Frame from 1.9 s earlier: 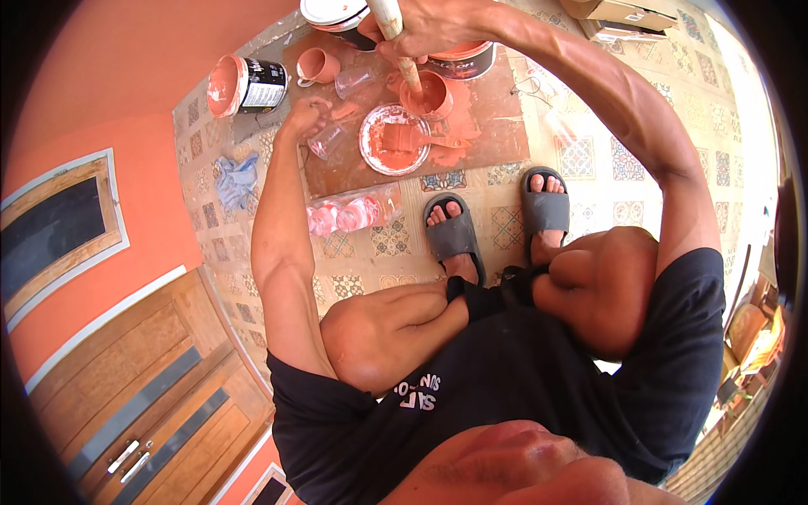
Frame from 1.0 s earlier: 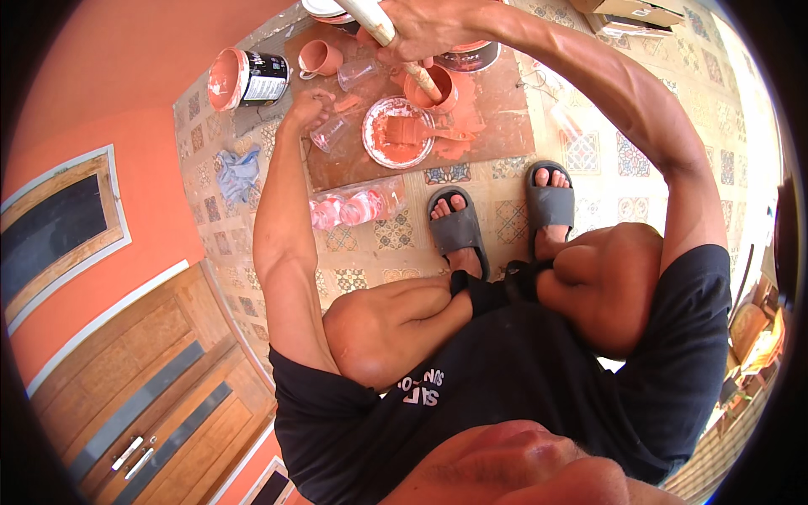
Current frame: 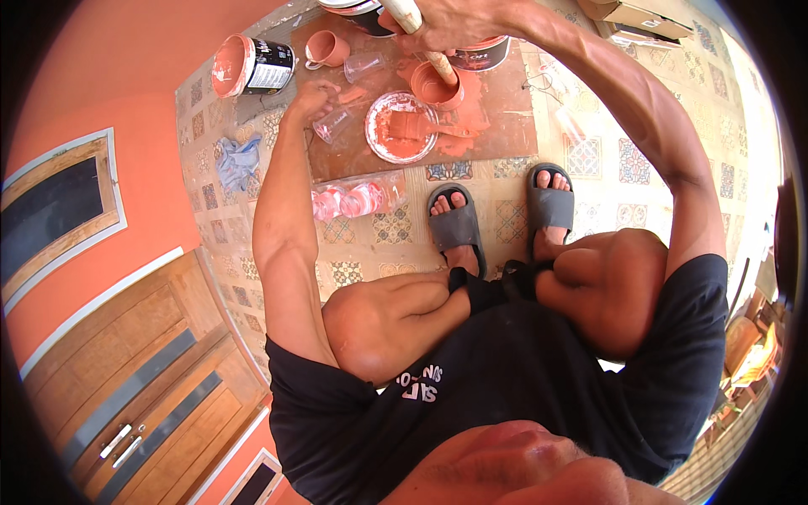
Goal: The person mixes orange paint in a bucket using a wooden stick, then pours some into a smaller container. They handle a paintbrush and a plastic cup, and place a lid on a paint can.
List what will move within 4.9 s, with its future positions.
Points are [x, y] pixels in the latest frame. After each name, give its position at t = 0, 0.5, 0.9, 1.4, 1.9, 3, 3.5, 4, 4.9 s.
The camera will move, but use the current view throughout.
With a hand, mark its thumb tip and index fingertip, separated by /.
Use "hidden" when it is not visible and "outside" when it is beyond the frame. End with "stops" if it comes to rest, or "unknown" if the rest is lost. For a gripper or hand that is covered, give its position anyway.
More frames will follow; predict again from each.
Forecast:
long paint-stained stirring stick: [419, 32] [423, 18] outside [433, 1] [432, 5] [466, 1] outside outside [225, 42]
left hand: [337, 89]/[338, 90] [338, 88]/[342, 87] [340, 77]/[341, 77] [346, 69]/[346, 75] [344, 73]/[336, 76] [349, 73]/[344, 78] unknown
right hand: [428, 35]/[407, 23] [418, 26]/[422, 19] outside outside outside outside outside unknown

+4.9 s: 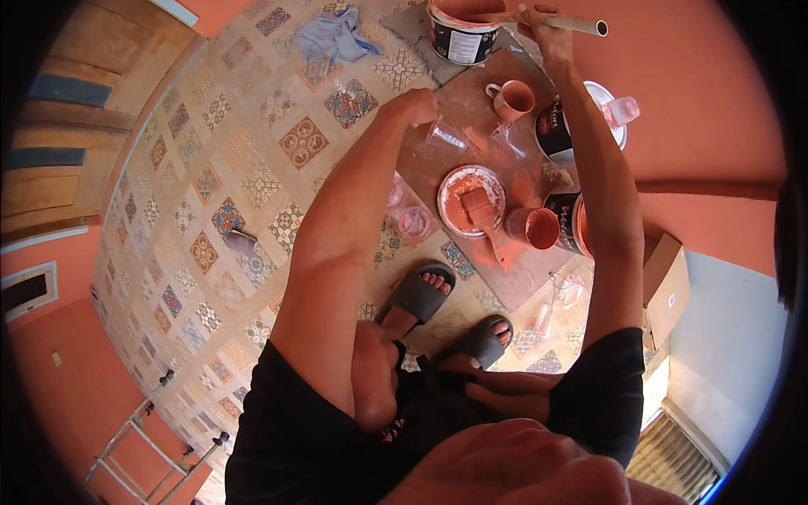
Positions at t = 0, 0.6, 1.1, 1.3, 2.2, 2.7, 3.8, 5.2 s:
long paint-stained stirring stick: [530, 18] hidden hidden hidden hidden hidden [549, 26] [549, 26]
orange-coated paintbrush: [484, 217] [484, 217] [484, 217] [484, 217] [489, 250] [540, 223] [541, 231] [541, 231]
round white paint bucket lid: [471, 201] [471, 201] [471, 201] [471, 201] [449, 189] [461, 191] [602, 220] [592, 215]
left hand: [441, 119]/[433, 117] [444, 118]/[436, 116] [495, 151]/[484, 141] [468, 183]/[470, 175] [439, 158]/[435, 151] [451, 159]/[450, 158] [579, 243]/[592, 245] [617, 233]/[635, 212]
right hand: [525, 6]/[532, 9] [602, 193]/[606, 177] [509, 278]/[507, 278] [503, 264]/[502, 262] [498, 284]/[493, 278] [536, 268]/[533, 258] [537, 277]/[537, 269] [546, 271]/[543, 265]

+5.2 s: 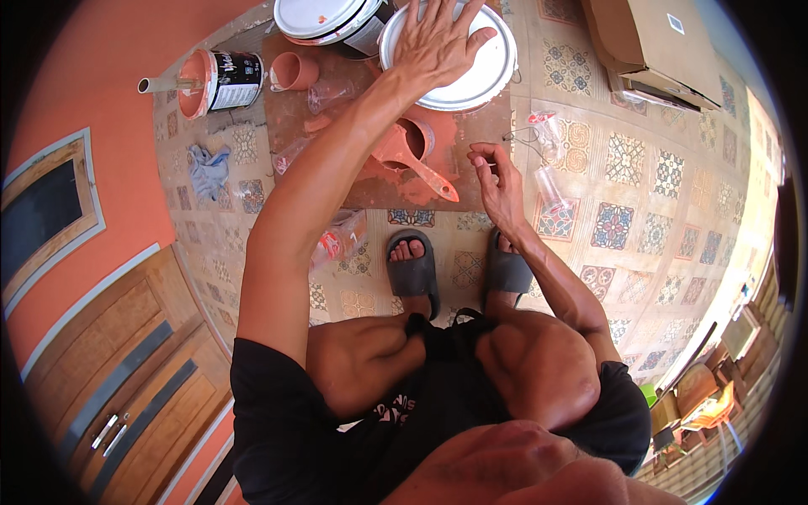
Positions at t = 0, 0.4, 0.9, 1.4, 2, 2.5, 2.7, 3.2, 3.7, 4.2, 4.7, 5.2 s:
round white paint bucket lid: [448, 53] [449, 54] [432, 56] stops
clear plastic water cup with red label: [286, 250] [286, 250] [286, 250] [286, 250] [286, 250] [286, 250] [286, 250] [299, 242] [279, 211] [234, 277] [356, 349] hidden
left hand: [492, 34]/outside [482, 20]/outside [232, 100]/[238, 88] [180, 137]/[180, 127] [201, 117]/[211, 112] [220, 133]/[227, 127] [196, 126]/[203, 114] [171, 110]/[179, 106] [161, 133]/[172, 129] [259, 354]/[318, 269] [363, 348]/[350, 311] [424, 409]/[439, 409]
right hand: [477, 156]/[474, 149] [494, 137]/[489, 129] [474, 129]/[466, 120] [498, 103]/[488, 89] [455, 352]/[470, 344] [428, 286]/[409, 266] [361, 270]/[339, 250] [313, 253]/[290, 227] [269, 212]/[289, 188] [339, 212]/[290, 207] [434, 236]/[456, 193] [417, 261]/[392, 244]

